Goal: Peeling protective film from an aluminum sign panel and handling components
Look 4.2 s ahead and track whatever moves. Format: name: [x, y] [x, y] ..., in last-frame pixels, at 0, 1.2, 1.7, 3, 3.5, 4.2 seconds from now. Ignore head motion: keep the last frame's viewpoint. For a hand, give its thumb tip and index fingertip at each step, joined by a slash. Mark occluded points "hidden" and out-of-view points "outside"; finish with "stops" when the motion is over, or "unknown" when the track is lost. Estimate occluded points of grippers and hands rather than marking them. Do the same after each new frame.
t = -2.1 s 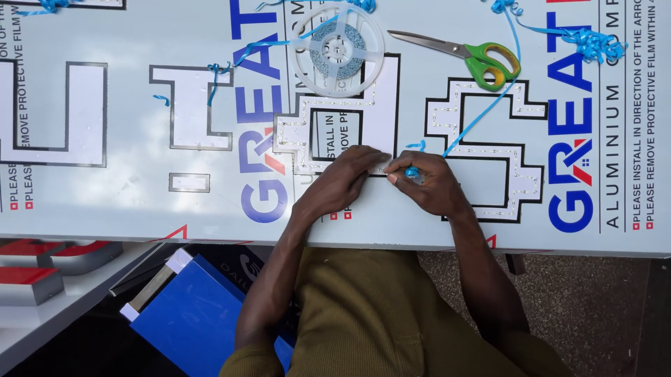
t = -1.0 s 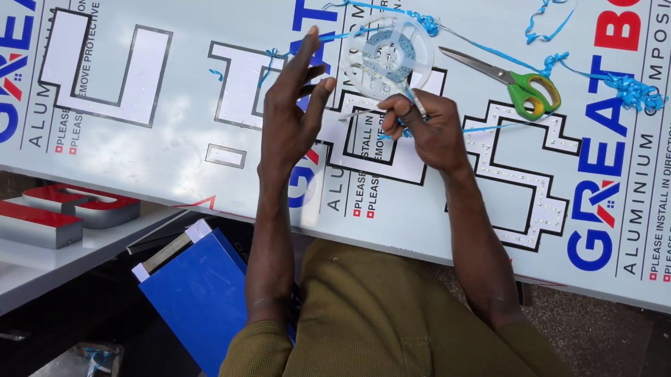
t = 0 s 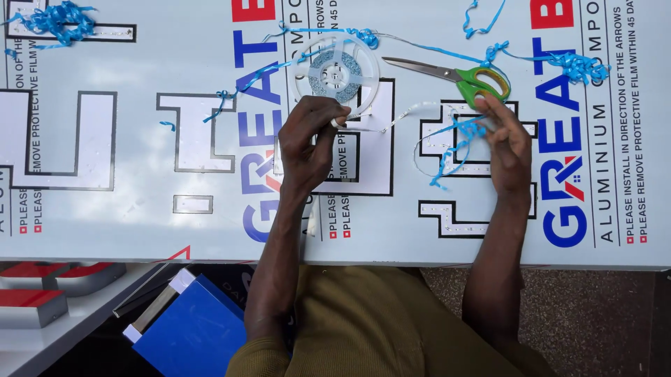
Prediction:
white LED strip: [384, 129] [406, 123] [364, 181] [377, 212] [398, 213] [368, 235]
left hand: [340, 115]/[349, 112] [395, 164]/[394, 133] [310, 161]/[319, 153] [372, 185]/[372, 164] [364, 173]/[367, 158] [360, 147]/[359, 143]
right hand: [506, 133]/[487, 97] [388, 154]/[394, 155] [382, 149]/[382, 148] [377, 152]/[371, 157] [413, 148]/[402, 146] [359, 170]/[350, 168]

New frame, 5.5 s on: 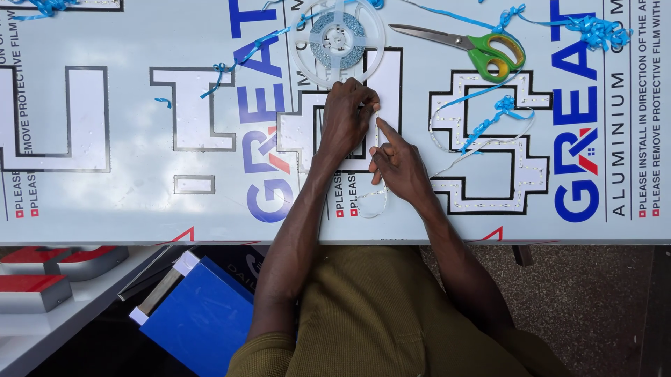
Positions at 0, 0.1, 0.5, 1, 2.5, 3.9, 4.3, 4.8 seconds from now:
white LED strip: [372, 209] [373, 209] [372, 211] [371, 209] [370, 206] [385, 190] [393, 190] [395, 188]
left hand: [377, 102]/[376, 105] [377, 102]/[376, 105] [376, 103]/[376, 106] [369, 108]/[374, 87] [375, 126]/[376, 106] [380, 163]/[377, 161] [381, 160]/[379, 160] [378, 157]/[367, 141]
right hand: [374, 151]/[377, 124] [374, 152]/[376, 126] [376, 154]/[375, 129] [378, 156]/[368, 126] [369, 166]/[370, 137] [394, 160]/[392, 159] [396, 163]/[393, 161] [391, 164]/[393, 157]

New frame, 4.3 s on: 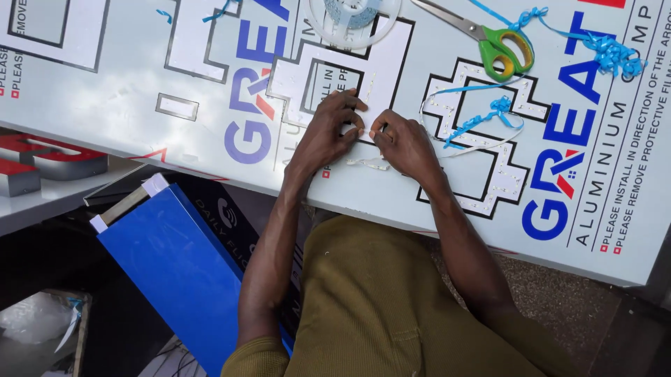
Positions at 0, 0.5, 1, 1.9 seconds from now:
left hand: [364, 131]/[362, 131] [364, 130]/[356, 110] [368, 133]/[358, 119] [363, 131]/[357, 117]
right hand: [377, 136]/[375, 134] [372, 138]/[377, 133] [381, 145]/[372, 135] [359, 136]/[354, 124]

